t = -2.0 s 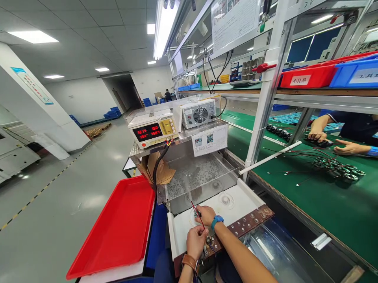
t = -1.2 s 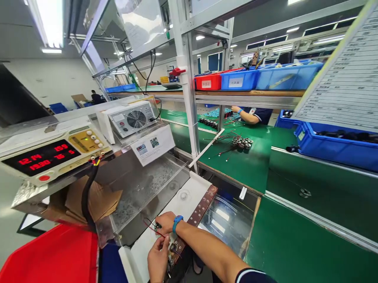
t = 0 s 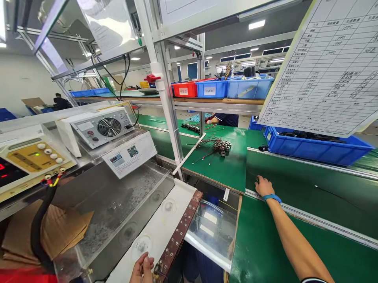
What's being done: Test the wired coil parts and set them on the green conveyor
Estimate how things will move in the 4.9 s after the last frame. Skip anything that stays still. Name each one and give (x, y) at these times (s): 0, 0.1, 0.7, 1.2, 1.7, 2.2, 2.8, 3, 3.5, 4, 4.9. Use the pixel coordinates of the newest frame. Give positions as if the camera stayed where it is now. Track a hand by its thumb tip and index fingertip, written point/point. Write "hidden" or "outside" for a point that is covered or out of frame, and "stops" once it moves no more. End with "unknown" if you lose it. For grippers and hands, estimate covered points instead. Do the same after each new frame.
round coil part with red-black wire: (258, 180) (262, 181) (149, 267) (126, 261) (124, 266) (132, 256) (133, 255) (132, 256) (131, 259) (130, 259) (223, 160)
right hand: (257, 181)/(259, 176) (259, 181)/(262, 178) (164, 262)/(157, 247) (134, 261)/(138, 249) (139, 261)/(140, 248) (140, 259)/(141, 247) (140, 259)/(141, 246) (140, 260)/(140, 247) (139, 260)/(140, 248) (139, 260)/(139, 248) (220, 161)/(225, 161)

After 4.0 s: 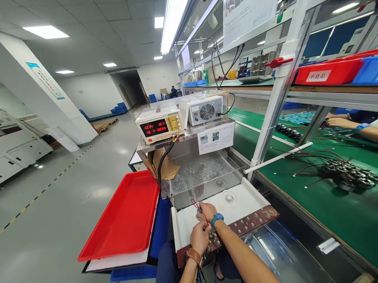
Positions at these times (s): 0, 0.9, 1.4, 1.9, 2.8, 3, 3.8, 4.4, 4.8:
round coil part with red-black wire: (200, 210) (345, 192) hidden hidden hidden hidden hidden hidden hidden
round coil part with red-black wire: hidden outside outside outside (200, 206) (199, 207) (201, 209) (202, 208) (203, 207)
left hand: (209, 226)/(211, 229) (208, 219)/(205, 216) unknown
right hand: (199, 215)/(200, 207) (333, 190)/(347, 196) outside outside (199, 212)/(201, 207) stops

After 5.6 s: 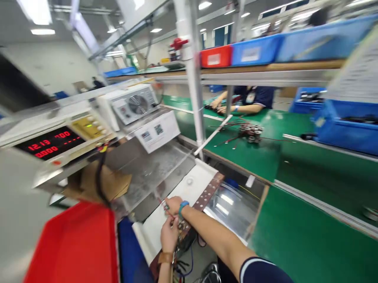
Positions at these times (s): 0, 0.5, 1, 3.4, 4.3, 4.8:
round coil part with red-black wire: (370, 213) hidden hidden (290, 175) (166, 223) (160, 212)
left hand: (178, 217)/(179, 219) (174, 222)/(177, 223) (173, 225)/(176, 224) (172, 214)/(173, 213) (144, 245)/(149, 240) (151, 279)/(158, 277)
right hand: (165, 214)/(167, 204) (165, 215)/(166, 207) (165, 216)/(165, 209) (283, 175)/(287, 173) (166, 232)/(164, 222) (161, 214)/(164, 207)

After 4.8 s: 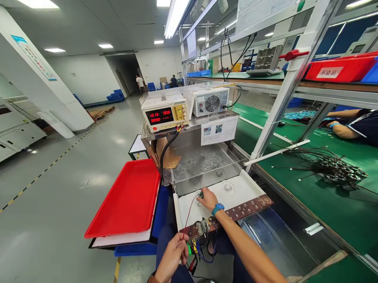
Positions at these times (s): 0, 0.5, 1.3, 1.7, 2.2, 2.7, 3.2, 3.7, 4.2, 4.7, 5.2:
left hand: (188, 236)/(188, 240) (204, 234)/(206, 244) (210, 210)/(211, 213) stops
right hand: (198, 197)/(201, 193) (197, 200)/(200, 193) (200, 202)/(202, 195) (208, 200)/(207, 195) (225, 210)/(222, 212) (225, 213)/(220, 210) (224, 213)/(220, 210) (224, 211)/(221, 211) (224, 211)/(221, 210) (224, 211)/(221, 211) (201, 203)/(200, 194)

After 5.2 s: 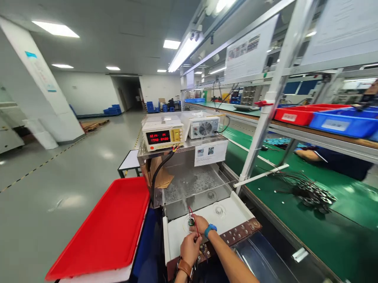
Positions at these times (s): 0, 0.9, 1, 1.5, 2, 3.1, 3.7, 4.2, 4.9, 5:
round coil part with red-black wire: (191, 222) (306, 210) (314, 211) hidden hidden hidden hidden hidden hidden hidden
round coil part with red-black wire: hidden outside outside outside outside (192, 221) stops
left hand: (199, 237)/(202, 240) (229, 221)/(226, 217) (227, 230)/(224, 228) (221, 235)/(219, 233) (225, 240)/(223, 229) (195, 271)/(195, 280) (204, 235)/(203, 237) (202, 236)/(202, 239) stops
right hand: (193, 229)/(191, 219) (302, 210)/(308, 213) (308, 211)/(316, 212) outside outside (187, 226)/(193, 217) stops

